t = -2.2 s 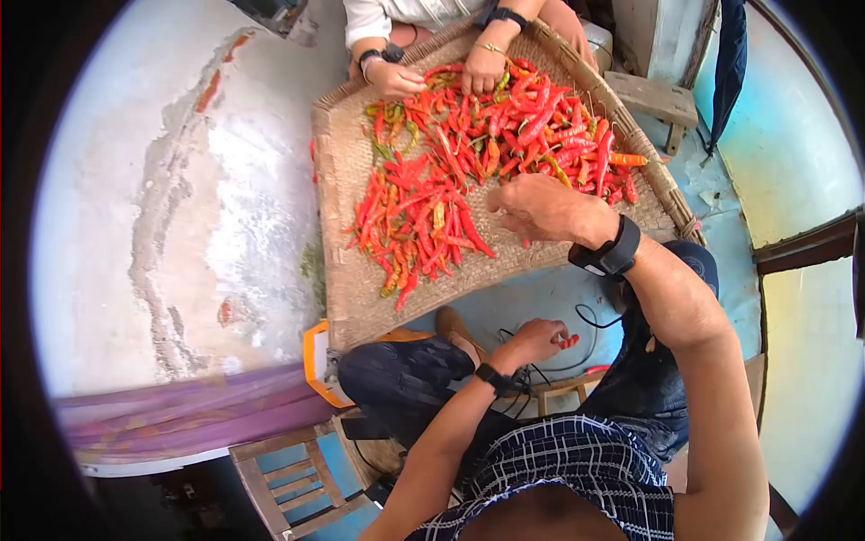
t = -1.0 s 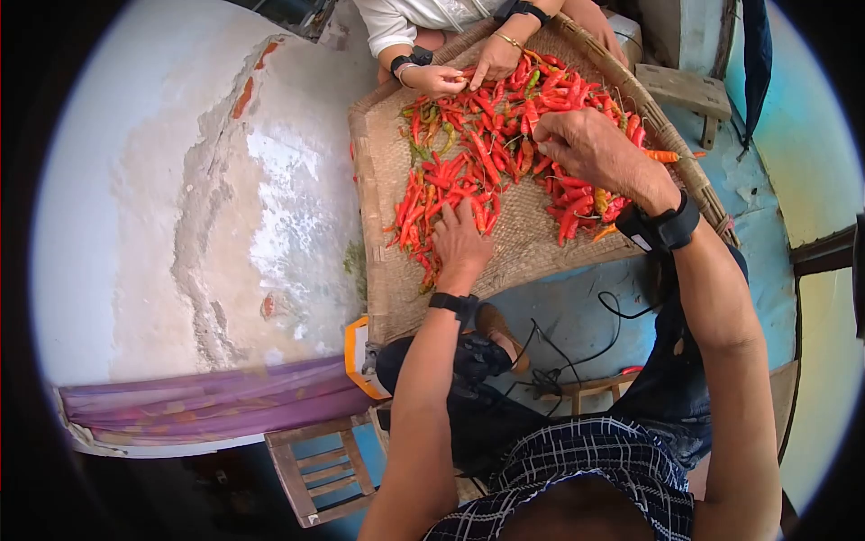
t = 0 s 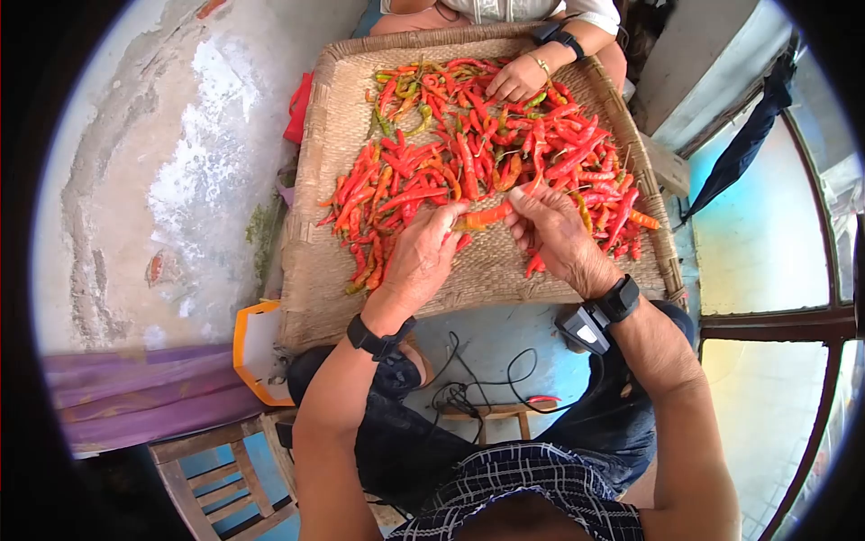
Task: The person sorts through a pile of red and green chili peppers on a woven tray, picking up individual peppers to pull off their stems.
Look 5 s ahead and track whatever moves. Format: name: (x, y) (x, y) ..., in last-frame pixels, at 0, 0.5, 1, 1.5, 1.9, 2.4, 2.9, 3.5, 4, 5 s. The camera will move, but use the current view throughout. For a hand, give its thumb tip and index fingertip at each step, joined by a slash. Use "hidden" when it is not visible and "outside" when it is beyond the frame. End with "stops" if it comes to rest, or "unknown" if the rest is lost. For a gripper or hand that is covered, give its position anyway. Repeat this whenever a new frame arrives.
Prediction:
yellow-orange chili pepper: hidden (444, 199) (422, 184) (477, 222) (564, 112) hidden hidden hidden hidden hidden
slender red chili pepper: hidden hidden hidden hidden (468, 216) (482, 219) (614, 130) hidden hidden hidden
red chili pepper: hidden hidden hidden hidden hidden hidden (418, 219) (470, 226) (536, 151) hidden
left hand: (452, 233)/(462, 205) (445, 212)/(445, 189) (422, 198)/(416, 178) (478, 226)/(475, 215) (462, 221)/(464, 206) (454, 221)/(454, 211) (401, 191)/(421, 192) (444, 208)/(455, 208) (452, 226)/(456, 207) (439, 253)/(445, 229)
right hand: (516, 191)/(512, 205) (489, 231)/(485, 201) (540, 165)/(534, 179) (483, 212)/(482, 207) (594, 137)/(582, 138) (516, 196)/(516, 201) (603, 129)/(615, 112) (462, 253)/(467, 234) (546, 139)/(535, 152) (592, 151)/(601, 132)

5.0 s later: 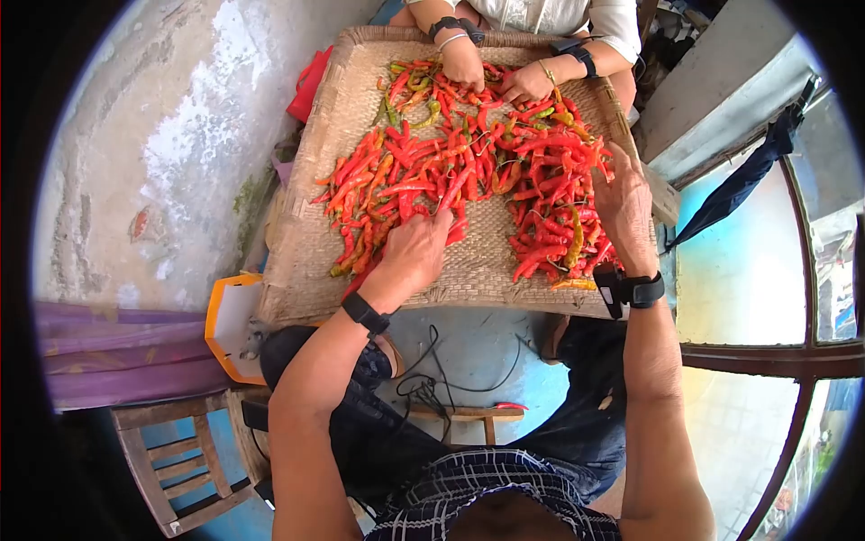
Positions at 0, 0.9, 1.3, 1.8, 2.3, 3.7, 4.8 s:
plump red chili pepper: hidden (476, 209) (480, 208) (479, 213) (534, 170) hidden hidden
long red chili pepper: hidden (436, 295) (434, 297) (423, 299) (428, 281) (469, 235) hidden
left hand: (430, 246)/(440, 223) (471, 238)/(465, 223) (472, 234)/(471, 217) (470, 220)/(467, 222) (449, 198)/(449, 202) (430, 189)/(439, 197) (467, 217)/(468, 185)
right hand: (595, 168)/(607, 151) (474, 224)/(481, 226) (481, 223)/(483, 221) (467, 231)/(465, 232) (544, 161)/(534, 173) (513, 253)/(514, 255) (595, 173)/(608, 153)

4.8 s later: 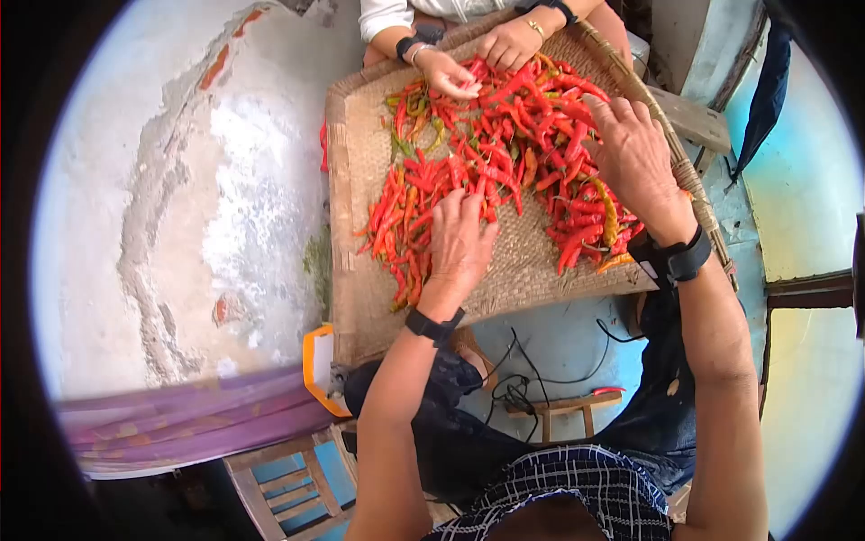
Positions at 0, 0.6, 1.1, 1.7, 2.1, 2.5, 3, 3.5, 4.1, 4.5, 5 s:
tapered red chili pepper: hidden hidden (505, 220) (505, 220) (505, 220) (505, 220) (505, 220) (503, 241) (500, 266) (518, 144) hidden
small orange chili pepper: hidden hidden (479, 235) (477, 227) (506, 243) (517, 238) hidden hidden hidden hidden hidden
left hand: (491, 225)/(479, 196) (459, 198)/(448, 177) (462, 230)/(461, 216) (459, 232)/(458, 220) (496, 251)/(491, 246) (492, 243)/(495, 223) (491, 235)/(470, 191) (489, 239)/(484, 231) (471, 244)/(472, 233) (463, 205)/(460, 208) (483, 209)/(487, 202)
right hand: (591, 137)/(595, 110) (587, 163)/(593, 151) (526, 227)/(513, 197) (584, 126)/(580, 93) (511, 248)/(503, 231) (536, 235)/(533, 232) (562, 162)/(562, 145) (532, 238)/(516, 214) (534, 251)/(526, 245) (549, 163)/(552, 157) (506, 232)/(507, 224)

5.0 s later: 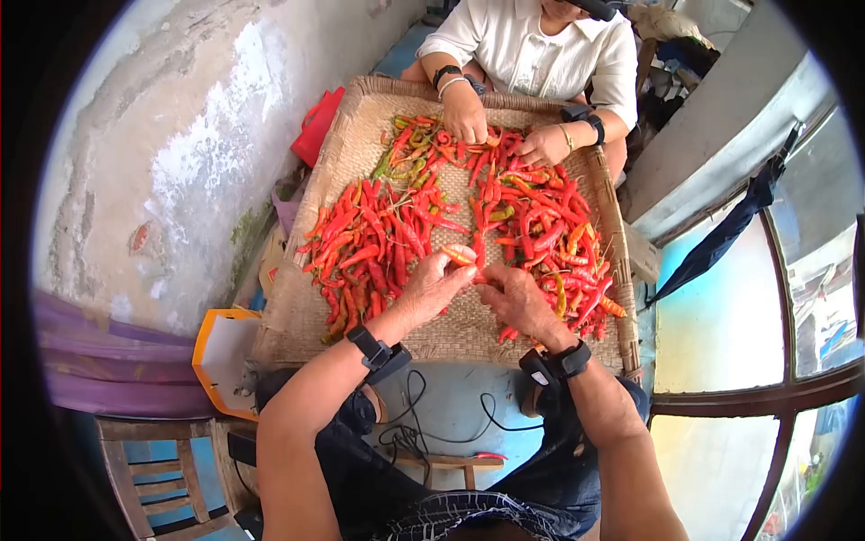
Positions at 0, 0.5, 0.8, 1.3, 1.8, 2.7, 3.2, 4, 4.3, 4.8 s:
curved orange-red chili pepper: (480, 248) (480, 248) (492, 268) (513, 273) (493, 300) (489, 298) hidden hidden hidden hidden
left hand: (471, 264)/(472, 260) (475, 279)/(469, 261) (469, 282)/(462, 261) (456, 290)/(454, 287) (479, 316)/(481, 314) (465, 301)/(456, 295) (430, 218)/(421, 189) (434, 296)/(461, 279) (430, 300)/(447, 294) (448, 286)/(451, 279)
right hand: (481, 292)/(482, 285) (546, 245)/(558, 222) (529, 268)/(533, 251) (480, 281)/(478, 294) (478, 297)/(475, 307) (470, 299)/(470, 302) (553, 243)/(541, 249) (495, 299)/(492, 276) (486, 306)/(478, 290) (481, 299)/(478, 287)

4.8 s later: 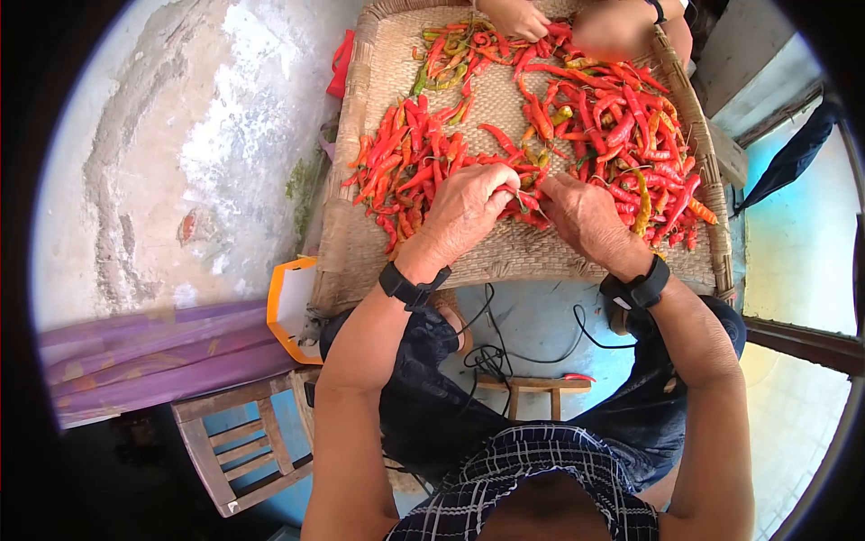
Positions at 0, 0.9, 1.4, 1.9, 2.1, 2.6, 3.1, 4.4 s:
large red chili pepper: hidden hidden hidden (460, 163) (458, 163) (472, 164) (522, 189) hidden
thin red chili pepper: hidden hidden hidden hidden (529, 207) (561, 167) hidden hidden
left hand: (509, 193)/(511, 184) (529, 195)/(523, 181) (503, 201)/(509, 184) (451, 131)/(452, 138) (446, 129)/(451, 138) (466, 139)/(465, 138) (512, 167)/(516, 159) (504, 163)/(510, 162)
right hand: (552, 205)/(547, 190) (555, 164)/(549, 174) (547, 206)/(552, 192) (551, 211)/(552, 203) (561, 202)/(560, 197) (593, 150)/(588, 151) (528, 206)/(540, 211) (513, 209)/(511, 210)

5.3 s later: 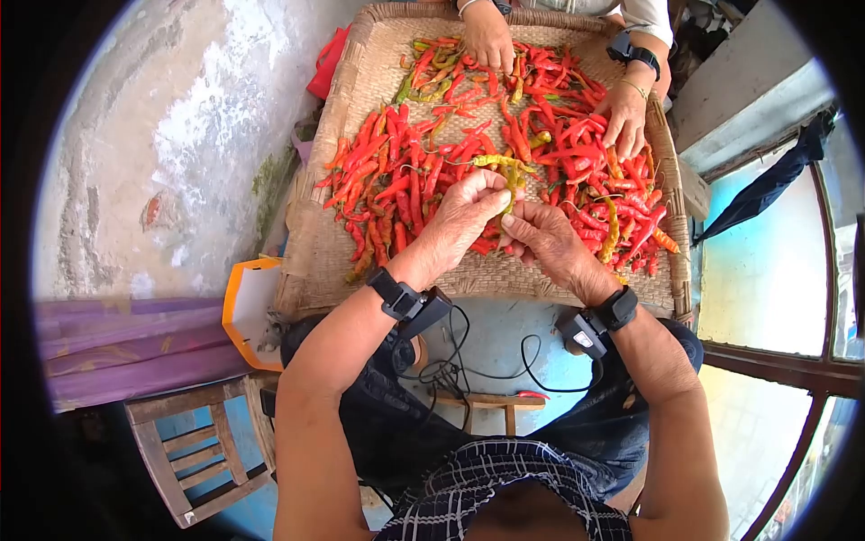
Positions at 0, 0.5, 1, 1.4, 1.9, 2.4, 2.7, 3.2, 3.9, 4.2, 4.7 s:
yellow-green chili pepper: (511, 185) (633, 147) (633, 147) (633, 147) (633, 147) (633, 147) (633, 147) (633, 147) (633, 147) hidden hidden
thick red chili pepper: hidden hidden (464, 168) (476, 174) (507, 161) (531, 155) stops
curved yellow chili pepper: hidden hidden hidden hidden hidden hidden (465, 190) (475, 187) (547, 159) hidden hidden
glossy red chili pepper: hidden hidden hidden hidden hidden hidden hidden (462, 207) (479, 211) (486, 203) (482, 203)
olive-green chili pepper: hidden hidden hidden hidden hidden hidden hidden (526, 227) (526, 227) (526, 227) (558, 167)
left hand: (505, 189)/(510, 191) (471, 225)/(470, 211) (461, 173)/(468, 174) (474, 183)/(477, 179) (509, 216)/(503, 198) (478, 224)/(484, 218) (450, 189)/(448, 184) (458, 169)/(459, 172) (480, 182)/(479, 182) (478, 181)/(479, 178) (474, 176)/(475, 173)
right hand: (506, 215)/(503, 233) (515, 224)/(516, 209) (528, 204)/(524, 198) (627, 134)/(616, 125) (544, 186)/(538, 191) (531, 222)/(522, 198) (532, 224)/(529, 206) (583, 166)/(578, 172) (560, 166)/(554, 178) (543, 188)/(545, 186) (562, 174)/(559, 179)

